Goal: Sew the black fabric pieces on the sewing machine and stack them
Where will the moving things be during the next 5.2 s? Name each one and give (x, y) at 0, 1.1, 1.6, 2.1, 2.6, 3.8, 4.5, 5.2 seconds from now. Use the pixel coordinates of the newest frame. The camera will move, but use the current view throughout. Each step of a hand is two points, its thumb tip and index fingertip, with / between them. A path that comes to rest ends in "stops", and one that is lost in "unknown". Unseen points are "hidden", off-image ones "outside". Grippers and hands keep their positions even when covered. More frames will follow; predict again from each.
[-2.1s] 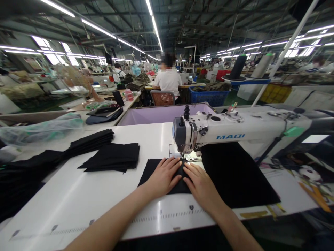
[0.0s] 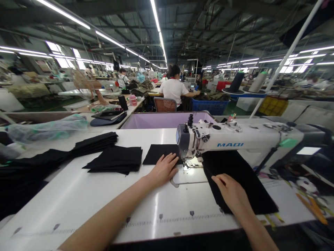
black fabric piece: (163, 154) (117, 160) stops
black fabric piece: (237, 181) (188, 210) (183, 199) (180, 191) (179, 194) (180, 197) (164, 181) (163, 178)
left hand: (177, 169)/(179, 159) (132, 216)/(157, 190) (161, 194)/(164, 200) (166, 183)/(161, 191) (163, 185)/(158, 189) (164, 187)/(158, 191) (182, 184)/(186, 172) (181, 182)/(187, 171)
right hand: (214, 176)/(217, 185) outside/(187, 211) (205, 205)/(201, 183) (198, 191)/(195, 186) (201, 195)/(197, 193) (204, 202)/(200, 204) (187, 186)/(182, 179) (186, 183)/(182, 177)

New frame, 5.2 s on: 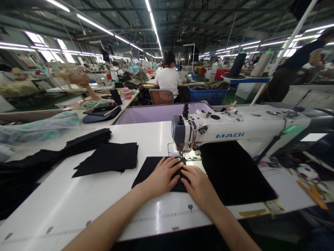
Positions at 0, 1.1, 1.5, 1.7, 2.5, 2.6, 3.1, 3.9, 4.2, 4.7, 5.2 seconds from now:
black fabric piece: (159, 174) (160, 157) (160, 148) (159, 148) (153, 157) (160, 172) (160, 187) (165, 188) (165, 188) (166, 188) (162, 181)
left hand: (178, 176)/(184, 165) (179, 179)/(185, 171) (177, 163)/(182, 159) (176, 161)/(181, 157) (143, 152)/(138, 134) (150, 163)/(154, 148) (170, 186)/(168, 174) (160, 178)/(162, 163) (160, 178)/(162, 163) (164, 182)/(162, 163) (185, 182)/(185, 167)
right hand: (184, 178)/(180, 172) (187, 176)/(184, 173) (186, 171)/(184, 170) (188, 178)/(185, 173) (195, 181)/(190, 173) (199, 178)/(194, 169) (180, 190)/(178, 180) (183, 180)/(182, 169) (185, 185)/(181, 178) (188, 184)/(185, 178) (187, 181)/(181, 174)

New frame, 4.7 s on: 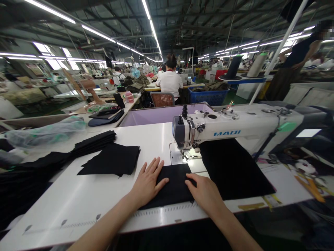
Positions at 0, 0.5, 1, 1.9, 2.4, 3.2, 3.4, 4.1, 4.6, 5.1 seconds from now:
black fabric piece: (168, 185) (165, 178) (163, 172) (163, 172) (162, 158) (160, 147) (161, 148) (123, 152) (119, 157) (119, 157)
black fabric piece: (234, 169) (234, 169) (234, 169) (234, 169) (234, 169) (232, 168) (233, 167) (187, 200) (189, 206) (179, 187)
left hand: (166, 179)/(164, 162) (186, 179)/(186, 164) (183, 174)/(185, 160) (184, 196)/(190, 183) (182, 178)/(187, 168) (178, 160)/(180, 152) (168, 157)/(172, 150) (114, 164)/(128, 153) (146, 232)/(177, 215) (163, 182)/(162, 191)
right hand: (189, 180)/(186, 175) (188, 178)/(183, 171) (186, 173)/(183, 167) (192, 192)/(187, 181) (189, 175)/(184, 170) (211, 168)/(216, 176) (217, 163)/(218, 169) (174, 245)/(172, 208) (222, 220)/(196, 204) (196, 185)/(206, 166)

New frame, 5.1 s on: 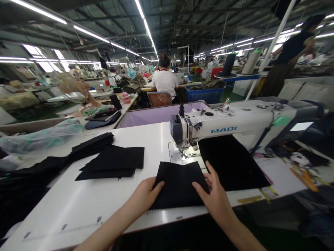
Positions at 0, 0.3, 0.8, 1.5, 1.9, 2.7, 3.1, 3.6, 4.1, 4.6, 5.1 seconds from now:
black fabric piece: (179, 185) (175, 186) (177, 188) (168, 186) (162, 173) (163, 171) (162, 170) (162, 160) (160, 148) (157, 148) (158, 145)
left hand: (163, 181)/(162, 190) (160, 183)/(159, 189) (159, 185)/(156, 193) (184, 185)/(190, 170) (177, 172)/(183, 161) (178, 171)/(183, 160) (179, 186)/(189, 176) (179, 182)/(187, 175) (176, 164)/(182, 158) (174, 160)/(175, 150) (155, 146)/(159, 145)
right hand: (196, 182)/(205, 163) (194, 182)/(190, 178) (195, 182)/(190, 180) (194, 180)/(186, 175) (186, 171)/(181, 165) (186, 170)/(181, 164) (191, 184)/(188, 177) (190, 177)/(185, 173) (185, 165)/(183, 164) (188, 177)/(184, 170) (189, 176)/(185, 171)

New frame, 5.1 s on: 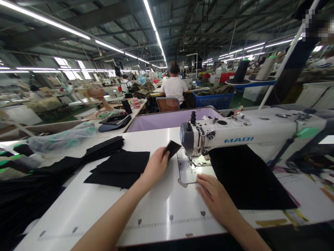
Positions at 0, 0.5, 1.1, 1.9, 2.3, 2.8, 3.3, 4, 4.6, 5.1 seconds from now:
black fabric piece: (169, 152) (174, 183) (174, 189) (174, 179) (173, 179) (173, 173) (171, 157) (167, 154) (168, 156) (115, 174)
left hand: (165, 152)/(168, 151) (173, 190)/(176, 175) (191, 188)/(193, 173) (191, 180)/(193, 167) (190, 183)/(194, 170) (190, 202)/(198, 192) (186, 176)/(192, 171) (182, 168)/(184, 156) (155, 154)/(163, 146) (118, 176)/(125, 160)
right hand: (200, 187)/(195, 181) (201, 186)/(194, 176) (197, 188)/(193, 180) (195, 182)/(192, 173) (196, 187)/(193, 177) (202, 198)/(196, 189) (195, 177)/(192, 175) (216, 179)/(222, 182) (218, 182)/(225, 190) (227, 174)/(230, 181)

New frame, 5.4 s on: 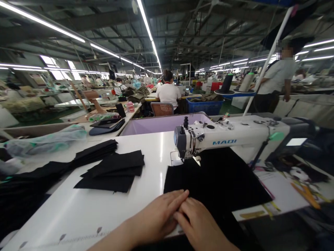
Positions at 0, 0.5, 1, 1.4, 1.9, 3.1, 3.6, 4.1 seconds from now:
black fabric piece: (192, 195) (181, 202) (176, 194) (174, 193) (174, 194) (166, 181) stops
left hand: (172, 216)/(188, 191) (160, 196)/(169, 197) (156, 190)/(150, 199) (153, 191)/(150, 199) (153, 191)/(151, 198) (183, 178)/(187, 168) (183, 178)/(186, 168) (188, 204)/(195, 194)
right hand: (179, 210)/(178, 217) (213, 228)/(194, 217) (193, 193)/(190, 187) (190, 189)/(187, 185) (191, 188)/(188, 184) (189, 178)/(184, 173) (189, 178)/(184, 172) (196, 200)/(190, 193)

